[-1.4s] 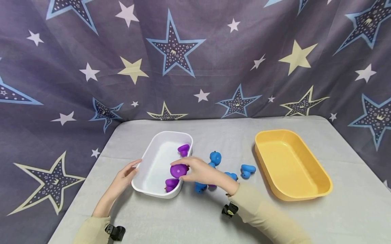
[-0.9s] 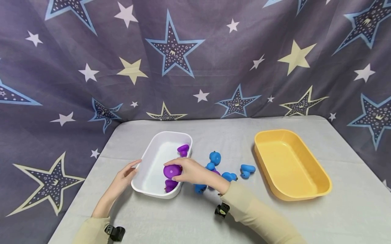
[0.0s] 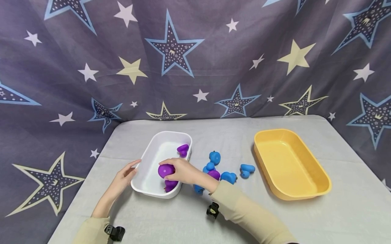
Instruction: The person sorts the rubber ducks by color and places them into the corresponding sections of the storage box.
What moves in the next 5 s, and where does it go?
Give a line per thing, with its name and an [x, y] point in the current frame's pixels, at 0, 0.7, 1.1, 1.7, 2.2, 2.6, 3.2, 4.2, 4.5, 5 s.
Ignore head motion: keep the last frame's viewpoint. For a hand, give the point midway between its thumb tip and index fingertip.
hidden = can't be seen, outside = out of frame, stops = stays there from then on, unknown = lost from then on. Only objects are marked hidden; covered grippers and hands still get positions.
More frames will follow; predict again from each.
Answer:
purple rubber duck: [166, 171] [159, 152] stops
right hand: [159, 171] [165, 168] [175, 169] [189, 173] [197, 175] [203, 176] [207, 177] [206, 179] stops

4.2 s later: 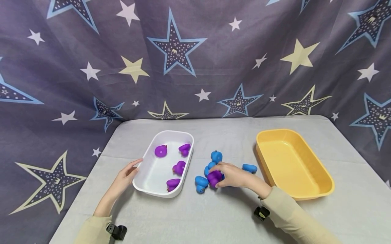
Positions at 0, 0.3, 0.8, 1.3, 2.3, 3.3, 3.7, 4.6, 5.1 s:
purple rubber duck: [215, 178] [215, 179] [214, 184] [215, 183] [210, 176] [197, 171] [192, 170] [179, 171] [173, 171]
right hand: [208, 179] [208, 179] [208, 180] [209, 179] [204, 172] [192, 166] [187, 165] [174, 166] [168, 166]

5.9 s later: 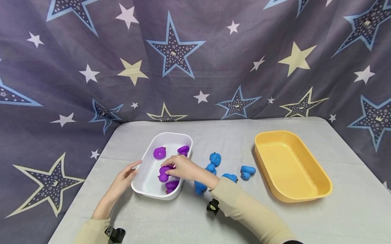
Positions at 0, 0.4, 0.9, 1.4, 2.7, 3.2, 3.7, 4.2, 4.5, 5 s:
purple rubber duck: [165, 174] [164, 175] [169, 161] stops
left hand: [136, 166] [136, 166] [136, 166] [137, 165] [176, 163] [194, 169] [202, 175] [203, 179] stops
right hand: [160, 169] [159, 169] [166, 170] [181, 169] [233, 156] [257, 155] [280, 154] [294, 155] [299, 155] [306, 157]

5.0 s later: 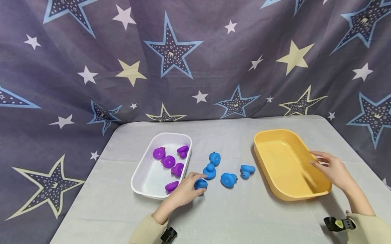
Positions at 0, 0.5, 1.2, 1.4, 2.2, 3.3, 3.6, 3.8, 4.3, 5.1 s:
blue rubber duck: [200, 185] [202, 186] [202, 186] [203, 185] [213, 177] [244, 171] [252, 171] [257, 171] [276, 174] [283, 181]
left hand: [202, 181] [203, 183] [202, 186] [204, 185] [214, 178] [245, 173] [254, 172] [259, 172] [277, 175] [284, 177]

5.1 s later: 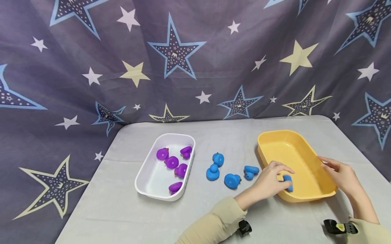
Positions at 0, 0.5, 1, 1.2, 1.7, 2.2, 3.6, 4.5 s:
blue rubber duck: [288, 182] [304, 190] stops
left hand: [289, 178] [278, 178] [261, 175] [256, 174] [243, 174] [236, 175] [232, 178] [231, 178]

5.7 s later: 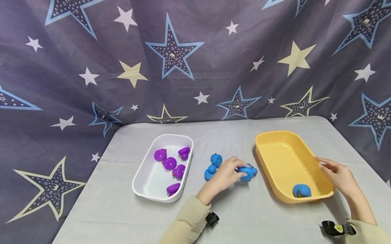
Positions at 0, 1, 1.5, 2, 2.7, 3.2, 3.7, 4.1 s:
blue rubber duck: [246, 174] [266, 172] [276, 175] [283, 179] [289, 183] [284, 187] stops
left hand: [244, 170] [265, 170] [274, 174] [282, 177] [286, 181] [280, 179] [266, 174] [259, 172]

